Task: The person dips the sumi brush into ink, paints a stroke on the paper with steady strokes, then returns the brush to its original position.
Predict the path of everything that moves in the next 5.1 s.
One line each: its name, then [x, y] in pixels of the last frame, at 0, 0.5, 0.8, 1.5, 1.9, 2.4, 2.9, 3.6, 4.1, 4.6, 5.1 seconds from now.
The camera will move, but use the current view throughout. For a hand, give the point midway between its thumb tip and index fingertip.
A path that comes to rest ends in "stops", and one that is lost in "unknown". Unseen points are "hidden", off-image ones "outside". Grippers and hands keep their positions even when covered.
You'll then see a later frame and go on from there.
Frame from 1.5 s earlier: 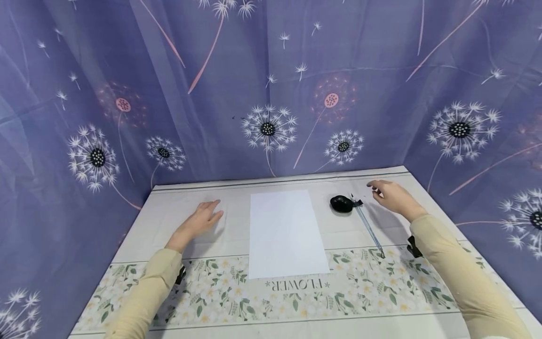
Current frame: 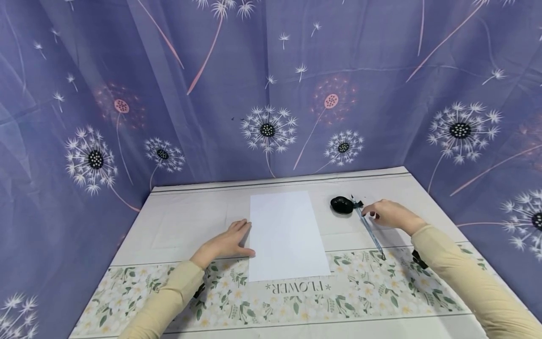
light blue sumi brush: [368, 227] [369, 228] [369, 227] [368, 222] [361, 202] [359, 183] [364, 174] [370, 173] [364, 180] [363, 182] [366, 178]
right hand: [371, 217] [368, 220] [367, 220] [369, 218] [365, 199] [364, 189] [363, 181] [366, 179] [361, 184] [358, 188] [363, 183]

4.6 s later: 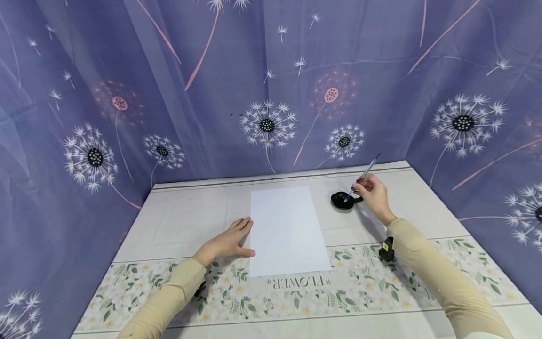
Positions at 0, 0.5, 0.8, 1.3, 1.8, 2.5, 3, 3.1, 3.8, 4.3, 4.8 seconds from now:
light blue sumi brush: [363, 177] [367, 174] [373, 174] [376, 178] [378, 179] [374, 172] [373, 174] [374, 172] [369, 169] [350, 165] [332, 166]
right hand: [358, 183] [363, 178] [369, 177] [373, 178] [375, 179] [371, 174] [369, 176] [371, 175] [367, 168] [349, 165] [332, 165]

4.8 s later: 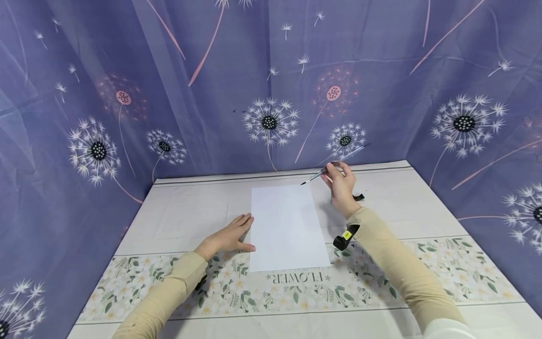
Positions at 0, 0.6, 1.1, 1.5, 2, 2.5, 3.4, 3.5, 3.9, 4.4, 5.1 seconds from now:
light blue sumi brush: [334, 164] [312, 166] [299, 168] [290, 171] [286, 175] [281, 179] [273, 185] [273, 185] [273, 185] [276, 185] [283, 184]
right hand: [333, 163] [311, 165] [297, 172] [287, 176] [283, 180] [278, 183] [271, 189] [271, 189] [272, 190] [275, 189] [282, 188]

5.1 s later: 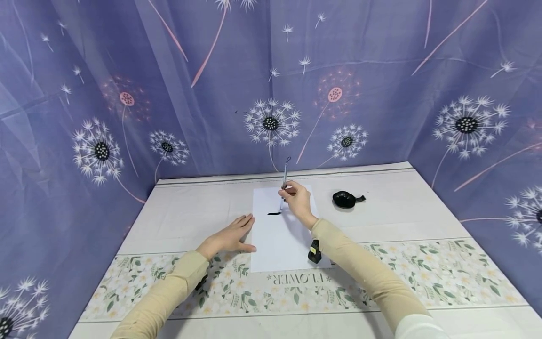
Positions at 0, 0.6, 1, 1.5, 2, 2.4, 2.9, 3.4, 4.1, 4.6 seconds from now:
light blue sumi brush: [284, 185] [293, 183] [296, 183] [295, 182] [299, 177] [323, 167] [336, 176] [333, 191] [349, 208] [360, 216]
right hand: [283, 189] [292, 188] [295, 187] [295, 187] [299, 180] [319, 169] [332, 176] [335, 187] [349, 202] [361, 209]

